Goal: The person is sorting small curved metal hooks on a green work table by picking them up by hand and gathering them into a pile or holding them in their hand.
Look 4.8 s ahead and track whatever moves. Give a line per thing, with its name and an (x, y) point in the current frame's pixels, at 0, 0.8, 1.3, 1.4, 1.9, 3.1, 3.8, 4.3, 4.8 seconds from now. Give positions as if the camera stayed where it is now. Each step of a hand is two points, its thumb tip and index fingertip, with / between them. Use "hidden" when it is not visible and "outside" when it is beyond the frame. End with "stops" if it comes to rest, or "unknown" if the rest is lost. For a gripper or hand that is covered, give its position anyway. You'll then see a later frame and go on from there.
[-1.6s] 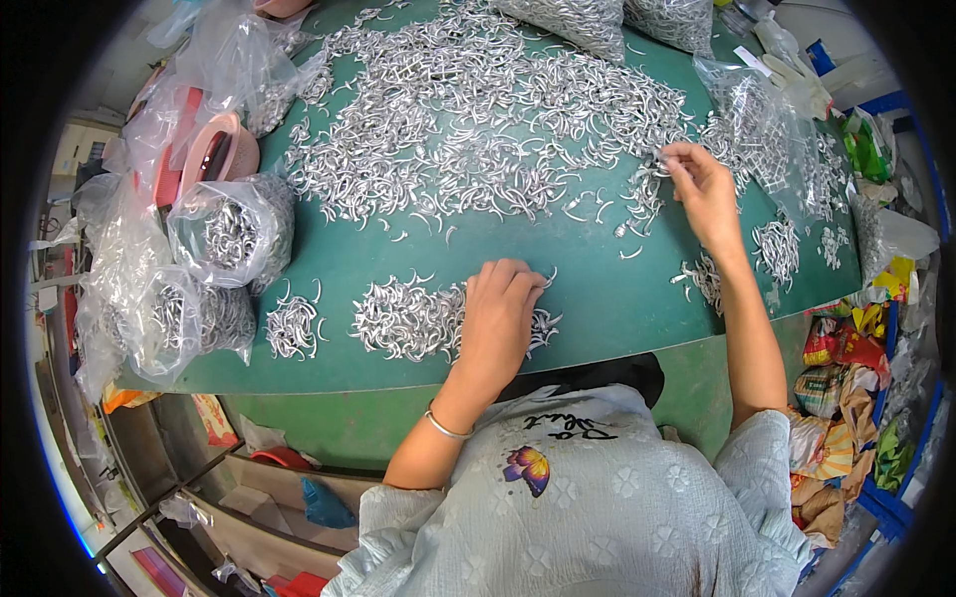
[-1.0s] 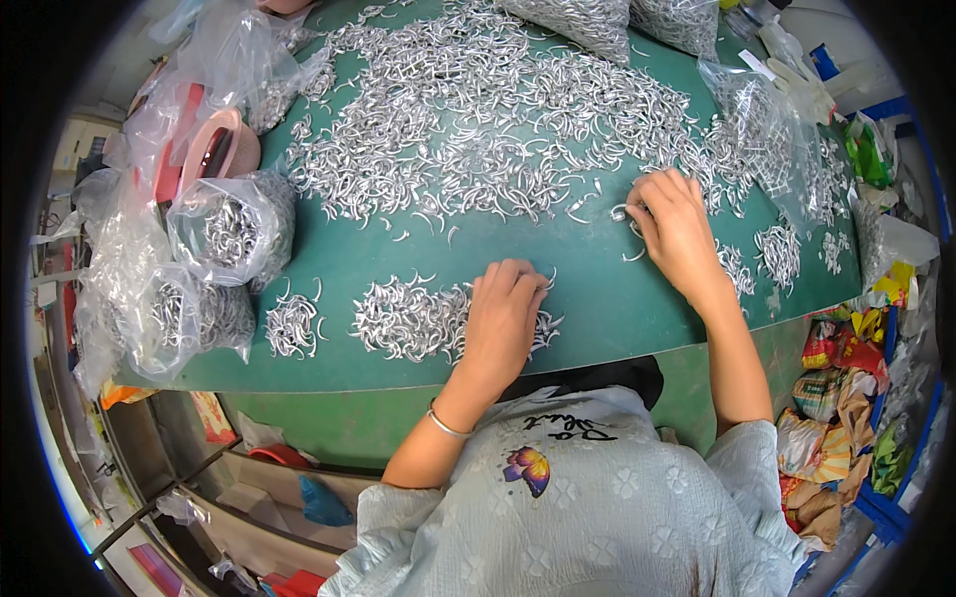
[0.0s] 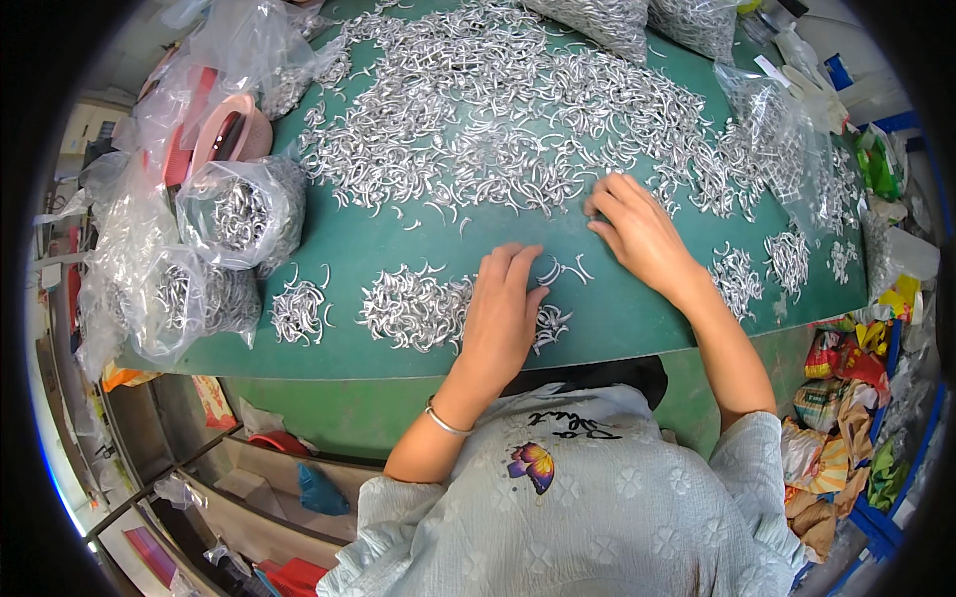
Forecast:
left hand: (539, 288)/(538, 251) (530, 278)/(526, 264) (526, 279)/(522, 265) (526, 279)/(521, 267) (326, 315)/(318, 309) (506, 220)/(504, 211) (485, 226)/(480, 218) (496, 211)/(499, 196) (485, 205)/(482, 197)
right hand: (601, 227)/(598, 207) (619, 271)/(612, 256) (791, 251)/(797, 239) (763, 240)/(768, 224) (584, 204)/(566, 158) (566, 188)/(572, 181) (617, 184)/(615, 178) (801, 252)/(805, 241) (558, 179)/(550, 158)

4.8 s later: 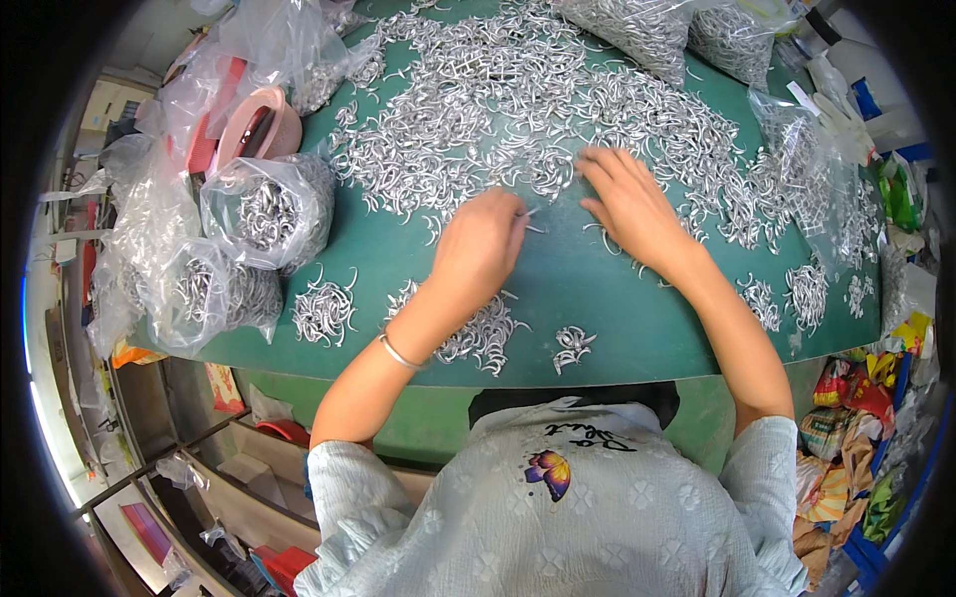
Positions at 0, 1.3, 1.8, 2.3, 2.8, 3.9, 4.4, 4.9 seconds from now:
small curved silver hook: (530, 212) (562, 215) (820, 292) hidden hidden hidden hidden hidden
small curved silver hook: hidden hidden hidden hidden hidden (597, 244) (627, 259) (710, 260)
left hand: (517, 219)/(514, 211) (551, 230)/(565, 223) (438, 236)/(444, 216) (329, 304)/(328, 286) (569, 219)/(575, 199) (588, 234)/(598, 229) (622, 247)/(632, 244) (650, 257)/(658, 242)
right hand: (591, 198)/(584, 176) (570, 223)/(569, 210) (823, 291)/(828, 287) (629, 257)/(626, 231) (646, 242)/(650, 226) (669, 242)/(673, 238) (640, 248)/(638, 241) (714, 264)/(722, 264)

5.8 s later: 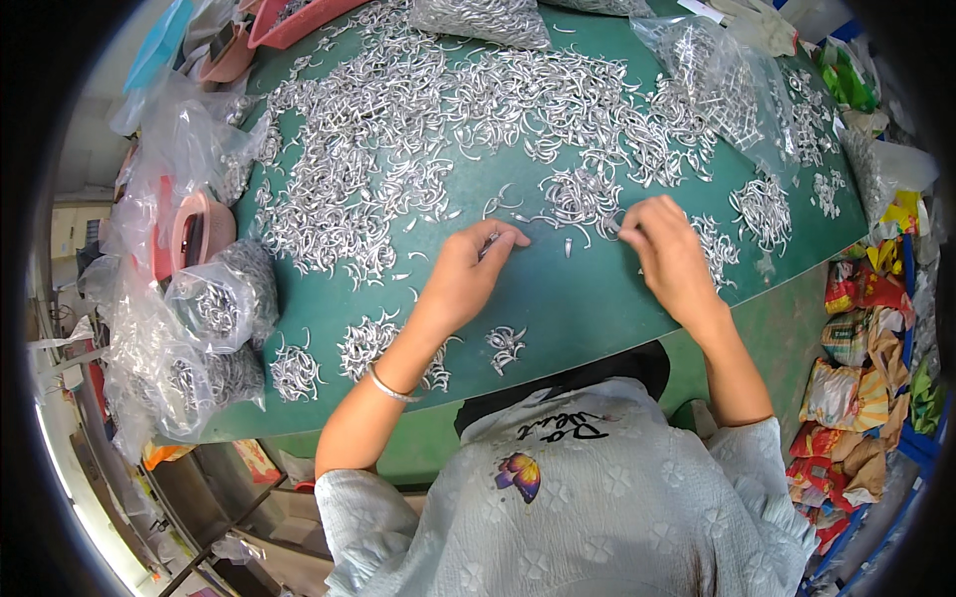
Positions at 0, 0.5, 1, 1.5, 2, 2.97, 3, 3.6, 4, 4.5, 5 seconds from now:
small curved silver hook: hidden (582, 230) (586, 234) (584, 232) (581, 232) (561, 230) (562, 229) (771, 196) hidden hidden hidden
left hand: (517, 236)/(520, 239) (538, 227)/(537, 209) (544, 225)/(539, 215) (523, 239)/(515, 233) (519, 244)/(514, 242) (558, 239)/(564, 243) (560, 239)/(566, 241) (495, 245)/(491, 228) (495, 222)/(497, 207) (475, 235)/(486, 209) (467, 233)/(472, 219)
right hand: (619, 237)/(627, 231) (611, 250)/(603, 238) (611, 241)/(611, 236) (596, 240)/(612, 232) (588, 235)/(598, 231) (566, 236)/(555, 235) (569, 234)/(556, 234) (764, 201)/(770, 187) (549, 225)/(550, 193) (621, 198)/(614, 181) (616, 225)/(614, 208)

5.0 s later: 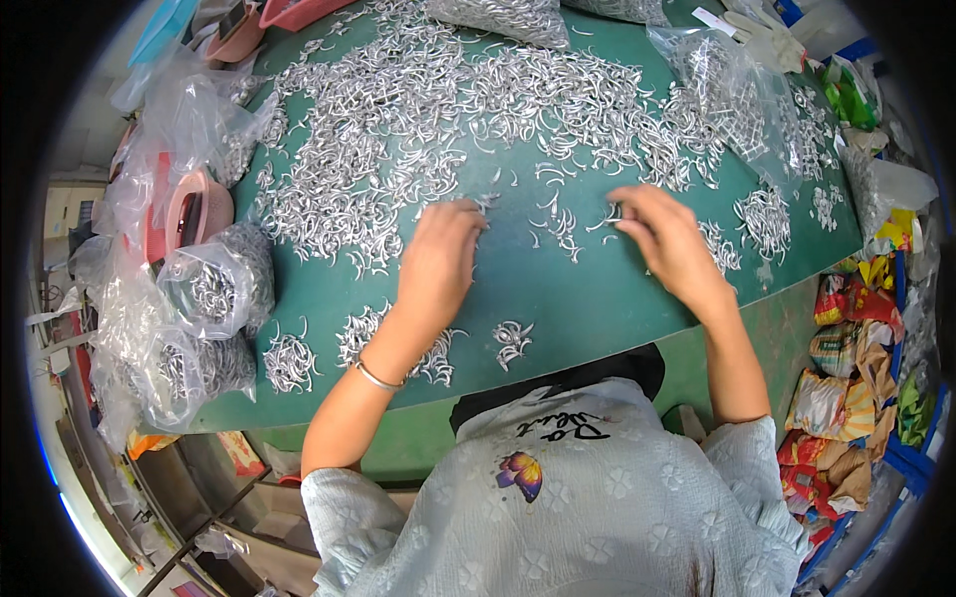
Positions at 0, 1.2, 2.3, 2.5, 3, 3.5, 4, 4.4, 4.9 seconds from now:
left hand: (475, 228)/(481, 213) (533, 227)/(550, 220) (540, 209)/(534, 202) (534, 208)/(526, 200) (468, 241)/(460, 228) (470, 239)/(463, 223) (544, 233)/(546, 212) (486, 283)/(484, 264) (449, 299)/(442, 278)
right hand: (623, 226)/(622, 210) (596, 243)/(597, 228) (596, 185)/(592, 174) (564, 198)/(560, 190) (607, 181)/(608, 174) (752, 198)/(759, 187) (586, 232)/(583, 223) (587, 224)/(580, 218) (584, 221)/(580, 215)

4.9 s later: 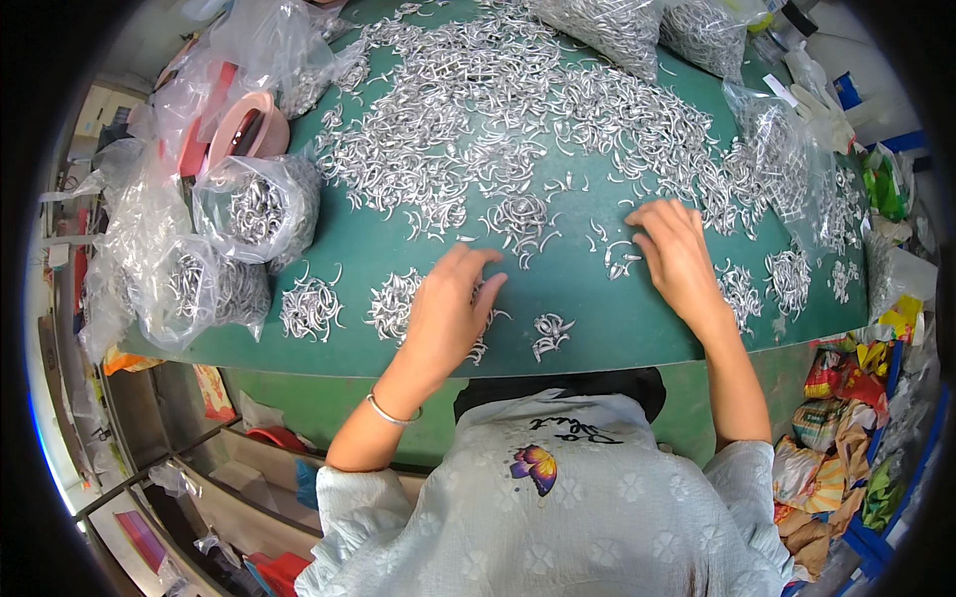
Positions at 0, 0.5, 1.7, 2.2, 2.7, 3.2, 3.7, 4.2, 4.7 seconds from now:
small curved silver hook: hidden hidden hidden (544, 209) (598, 222) (589, 230) (718, 263) (790, 271) hidden
left hand: (496, 281)/(496, 260) (522, 223)/(520, 210) (510, 237)/(529, 233) (484, 252)/(501, 241) (482, 263)/(499, 251) (479, 268)/(496, 254) (465, 273)/(482, 257) (451, 275)/(469, 257) (456, 278)/(473, 260)
right hand: (635, 240)/(633, 234) (596, 209)/(583, 206) (557, 207)/(546, 213) (545, 215)/(561, 214) (596, 190)/(585, 197) (576, 236)/(584, 227) (722, 250)/(712, 236) (777, 265)/(781, 256) (548, 241)/(537, 216)

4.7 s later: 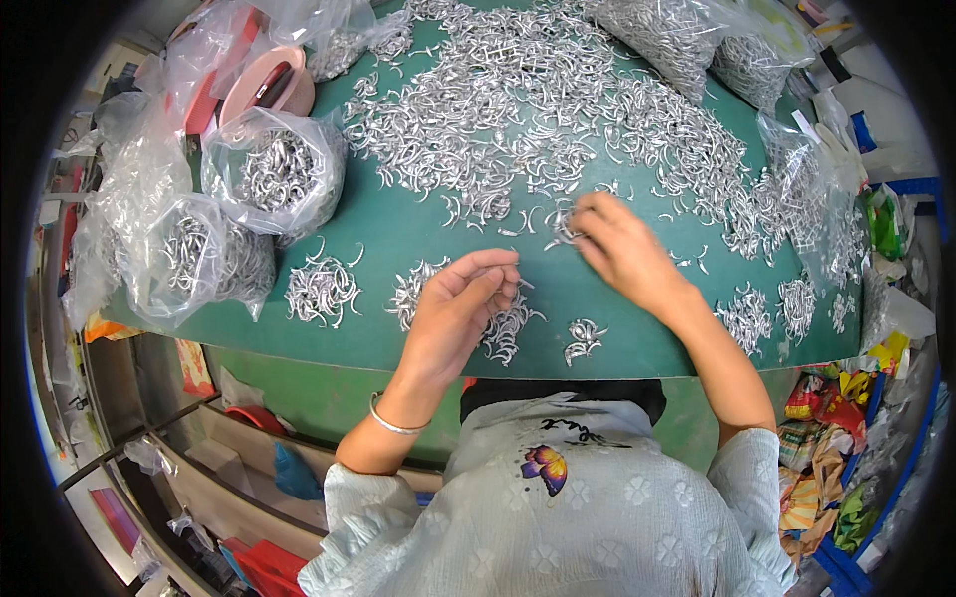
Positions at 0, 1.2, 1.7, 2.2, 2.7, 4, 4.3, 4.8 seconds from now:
bunch of small silver hooks: hidden (552, 312) (586, 305) (589, 302) (580, 318) (518, 302) (534, 308) (545, 308)
left hand: (497, 272)/(515, 256) (556, 302)/(573, 276) (578, 286)/(601, 272) (590, 267)/(610, 264) (582, 284)/(603, 273) (510, 267)/(532, 272) (526, 276)/(554, 271) (528, 282)/(560, 271)
right hand: (584, 245)/(578, 218) (690, 244)/(687, 229) (633, 273)/(634, 257) (620, 238)/(622, 226) (612, 207)/(616, 199) (600, 269)/(602, 257) (611, 233)/(616, 227) (644, 241)/(647, 233)

